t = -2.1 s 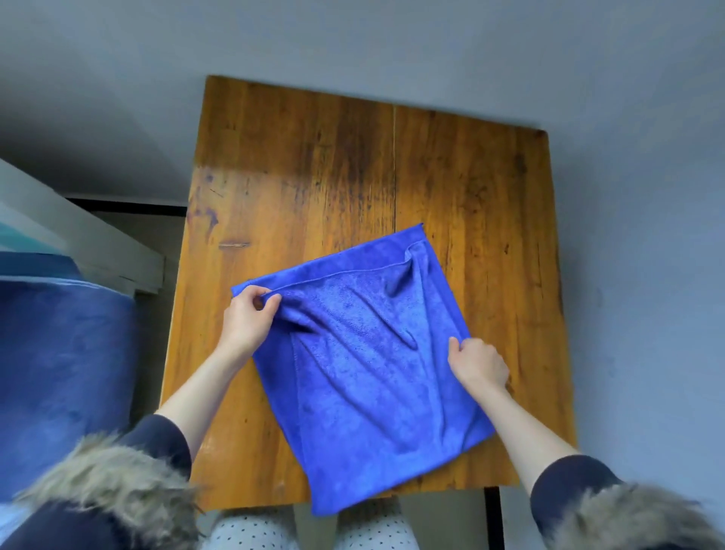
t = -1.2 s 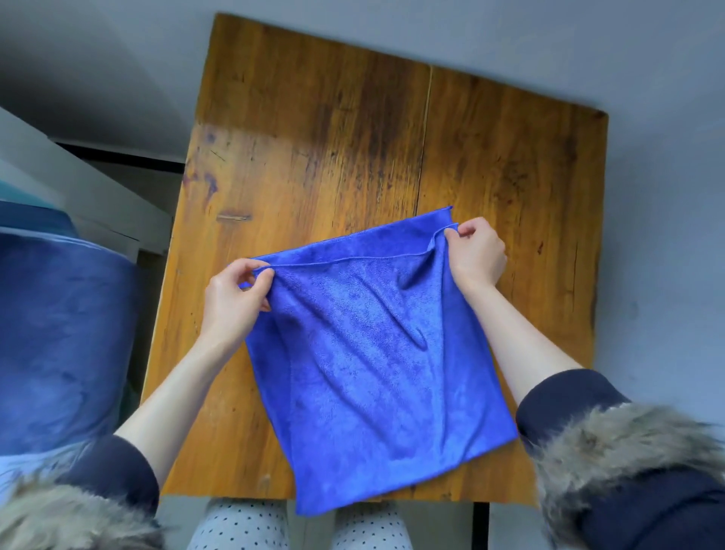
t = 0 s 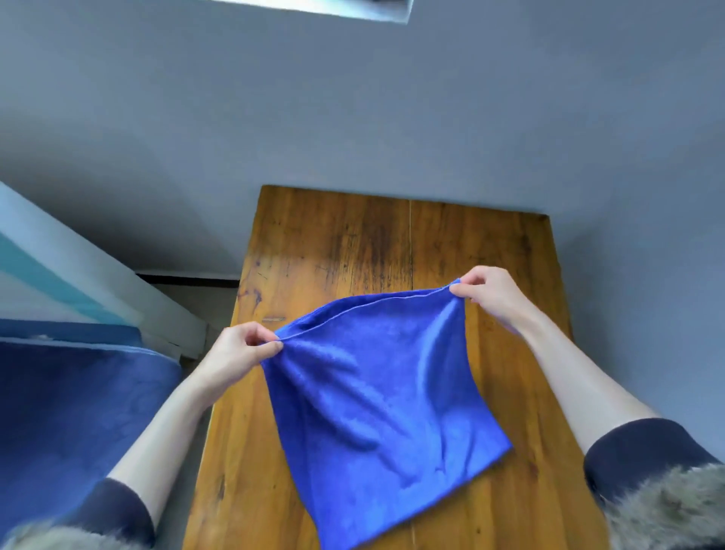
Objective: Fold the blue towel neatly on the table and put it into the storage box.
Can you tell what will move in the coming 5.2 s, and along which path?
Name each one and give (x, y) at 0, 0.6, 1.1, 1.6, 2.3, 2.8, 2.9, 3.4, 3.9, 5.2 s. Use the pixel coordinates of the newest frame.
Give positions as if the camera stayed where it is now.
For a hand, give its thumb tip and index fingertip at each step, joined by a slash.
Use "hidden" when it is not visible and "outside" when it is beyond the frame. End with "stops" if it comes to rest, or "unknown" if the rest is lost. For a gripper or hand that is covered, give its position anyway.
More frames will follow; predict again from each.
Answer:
blue towel: (376, 403) (378, 393) (339, 384) (324, 389) (318, 393) (360, 424) (387, 426) (491, 439) (497, 426) (466, 277)
left hand: (282, 345)/(278, 349) (304, 370)/(306, 373) (260, 443)/(265, 441) (241, 445)/(241, 445) (237, 448)/(239, 449) (350, 349)/(358, 311) (378, 340)/(388, 321) (511, 334)/(526, 346) (498, 292)/(527, 304) unknown
right hand: (449, 288)/(453, 290) (459, 330)/(465, 332) (394, 328)/(393, 332) (351, 335)/(351, 337) (350, 332)/(344, 334) (376, 347)/(366, 350) (409, 342)/(401, 346) (568, 342)/(559, 339) (661, 270)/(692, 285) (686, 254)/(703, 234)

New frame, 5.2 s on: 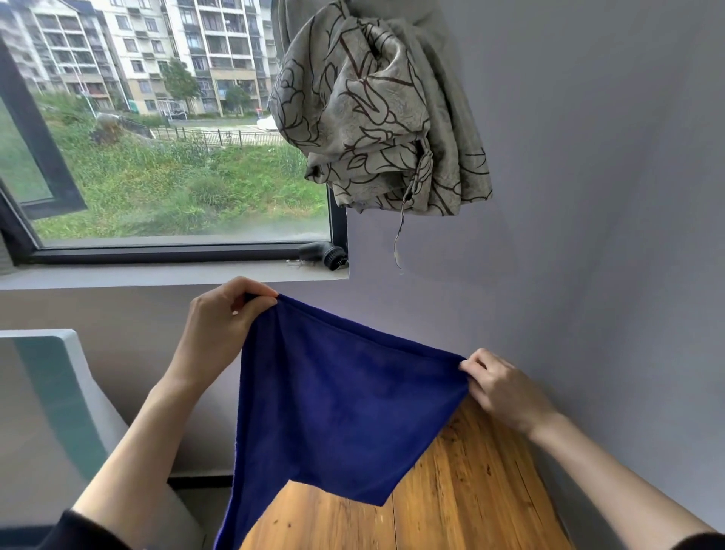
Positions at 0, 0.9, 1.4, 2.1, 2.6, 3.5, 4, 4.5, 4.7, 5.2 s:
blue towel: (334, 403) (377, 400) (377, 407) (381, 458) outside outside outside outside outside outside
left hand: (269, 300)/(277, 299) (250, 328)/(252, 330) (253, 342)/(263, 339) (278, 485)/(286, 484) outside (303, 510)/(308, 510) (305, 504)/(303, 491) (359, 548)/(355, 515) outside/(353, 520) outside
right hand: (474, 388)/(466, 376) (504, 315)/(503, 321) (501, 327)/(499, 312) (499, 468)/(493, 464) outside (471, 499)/(467, 497) (476, 494)/(478, 488) (425, 540)/(430, 507) (424, 543)/(430, 512) outside/(379, 544)

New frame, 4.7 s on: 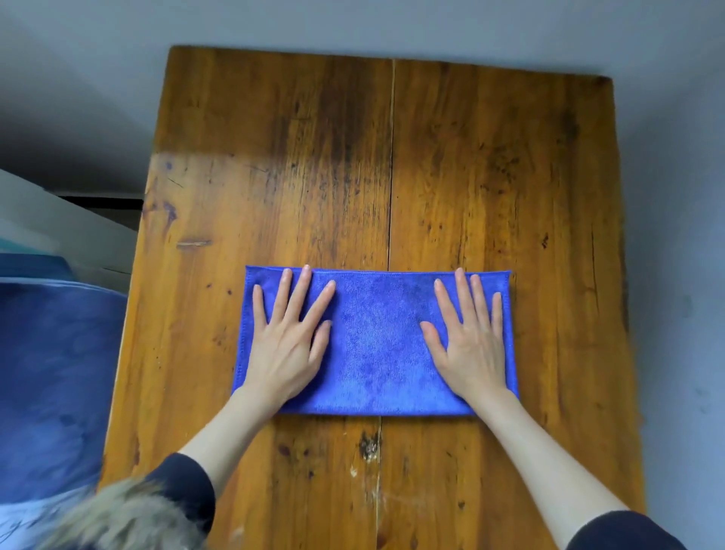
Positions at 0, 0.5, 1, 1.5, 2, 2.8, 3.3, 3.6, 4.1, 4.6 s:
blue towel: (377, 342) (379, 334) (374, 333) (367, 333) (431, 337) (446, 332) stops
left hand: (323, 322)/(325, 284) (258, 336)/(235, 315) (252, 321)/(241, 324) (252, 321)/(251, 312) (418, 318)/(411, 302) (419, 324)/(430, 303) (427, 343)/(408, 297) (440, 359)/(416, 303) (454, 334)/(443, 287) (442, 318)/(446, 280)
right hand: (427, 320)/(441, 281) (354, 354)/(362, 312) (348, 351)/(359, 312) (342, 353)/(352, 308) (482, 368)/(471, 351) (493, 342)/(487, 342) (496, 334)/(493, 339) (497, 339)/(504, 353) (500, 339)/(498, 338) (473, 325)/(483, 288)

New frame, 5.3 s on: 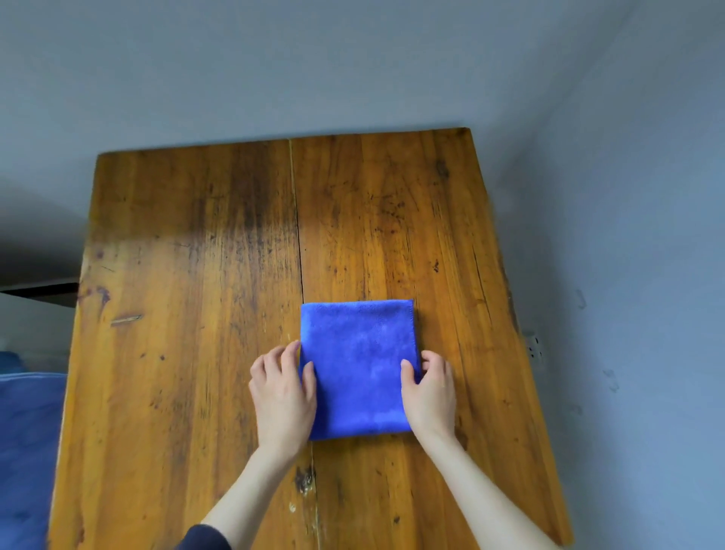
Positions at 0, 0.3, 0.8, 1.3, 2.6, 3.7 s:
blue towel: (359, 367) (360, 368) (343, 395) outside outside outside
left hand: (306, 368)/(295, 349) (308, 357)/(297, 349) (293, 394)/(289, 386) outside outside outside
right hand: (409, 360)/(422, 350) (403, 353)/(414, 359) (379, 378)/(383, 368) (147, 545)/(134, 523) outside outside

